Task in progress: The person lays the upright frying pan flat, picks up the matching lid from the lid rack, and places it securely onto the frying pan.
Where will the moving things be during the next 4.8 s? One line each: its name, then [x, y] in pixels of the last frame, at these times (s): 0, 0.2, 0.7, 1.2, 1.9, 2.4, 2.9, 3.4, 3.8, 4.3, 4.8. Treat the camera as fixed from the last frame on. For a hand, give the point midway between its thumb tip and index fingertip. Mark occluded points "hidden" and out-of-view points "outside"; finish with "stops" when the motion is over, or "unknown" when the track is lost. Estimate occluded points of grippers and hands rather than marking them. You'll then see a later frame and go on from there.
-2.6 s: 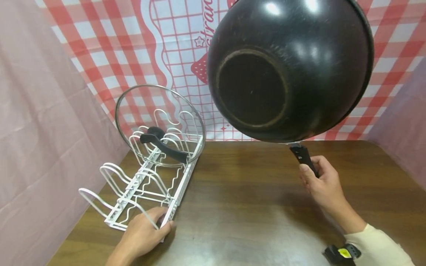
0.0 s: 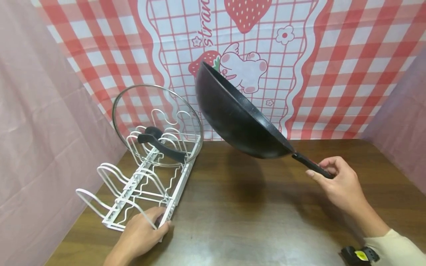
black frying pan: [243, 115] [244, 117] [243, 124] [244, 126] [249, 133] [253, 138] [253, 143] [252, 147] [250, 150] stops
right hand: [317, 169] [319, 170] [322, 172] [320, 171] [324, 174] [328, 175] [328, 178] [327, 178] [324, 178] [324, 179] [327, 185]

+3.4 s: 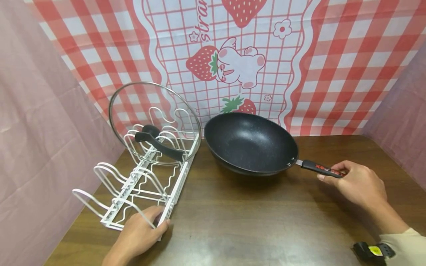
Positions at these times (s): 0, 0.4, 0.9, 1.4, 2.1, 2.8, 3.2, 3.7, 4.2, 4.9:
right hand: [327, 173] [324, 173] [324, 174] [327, 179] [327, 185] [319, 188] [317, 188] [313, 190] [310, 191] [307, 190]

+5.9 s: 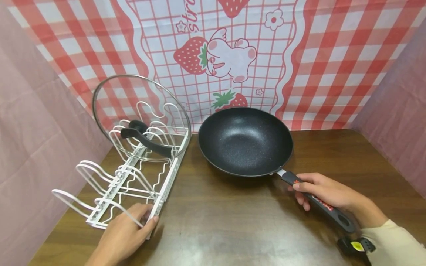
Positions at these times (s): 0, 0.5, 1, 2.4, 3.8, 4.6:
left hand: [162, 213] [154, 203] [138, 205] [147, 217] [178, 187] [182, 174]

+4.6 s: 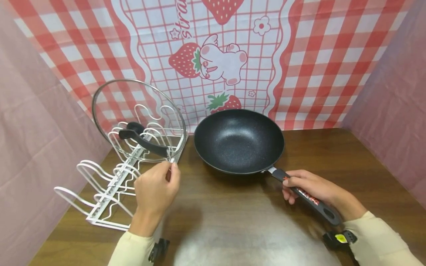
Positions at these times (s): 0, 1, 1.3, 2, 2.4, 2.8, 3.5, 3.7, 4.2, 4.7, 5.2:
left hand: [176, 171] [177, 157] [178, 153] [171, 141] [164, 139] [157, 139] [152, 139] [151, 140] [148, 139] stops

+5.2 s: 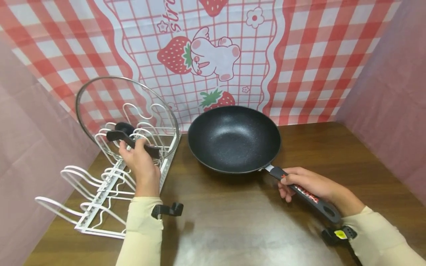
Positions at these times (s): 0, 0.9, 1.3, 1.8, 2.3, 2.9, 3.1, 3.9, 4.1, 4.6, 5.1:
glass lid with black handle: [128, 121] [128, 122] [130, 120] [132, 120] [133, 116] [131, 111] [128, 107] [127, 100] [128, 97] [129, 92] [124, 87]
left hand: [139, 137] [136, 138] [135, 138] [136, 139] [138, 137] [136, 133] [133, 131] [135, 125] [136, 123] [135, 121] [132, 120]

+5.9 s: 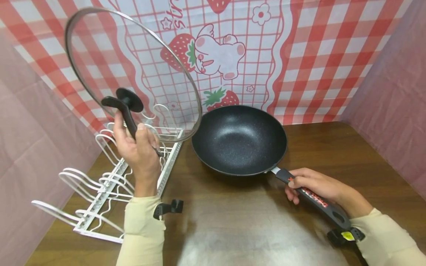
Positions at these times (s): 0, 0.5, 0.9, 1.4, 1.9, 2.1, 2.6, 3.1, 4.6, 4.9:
glass lid with black handle: [134, 77] [133, 73] [134, 73] [139, 72] [150, 73] [154, 75] [167, 78] [178, 83] [205, 91] [211, 94]
left hand: [137, 115] [137, 115] [137, 115] [142, 116] [147, 115] [150, 115] [160, 116] [168, 116] [194, 119] [201, 119]

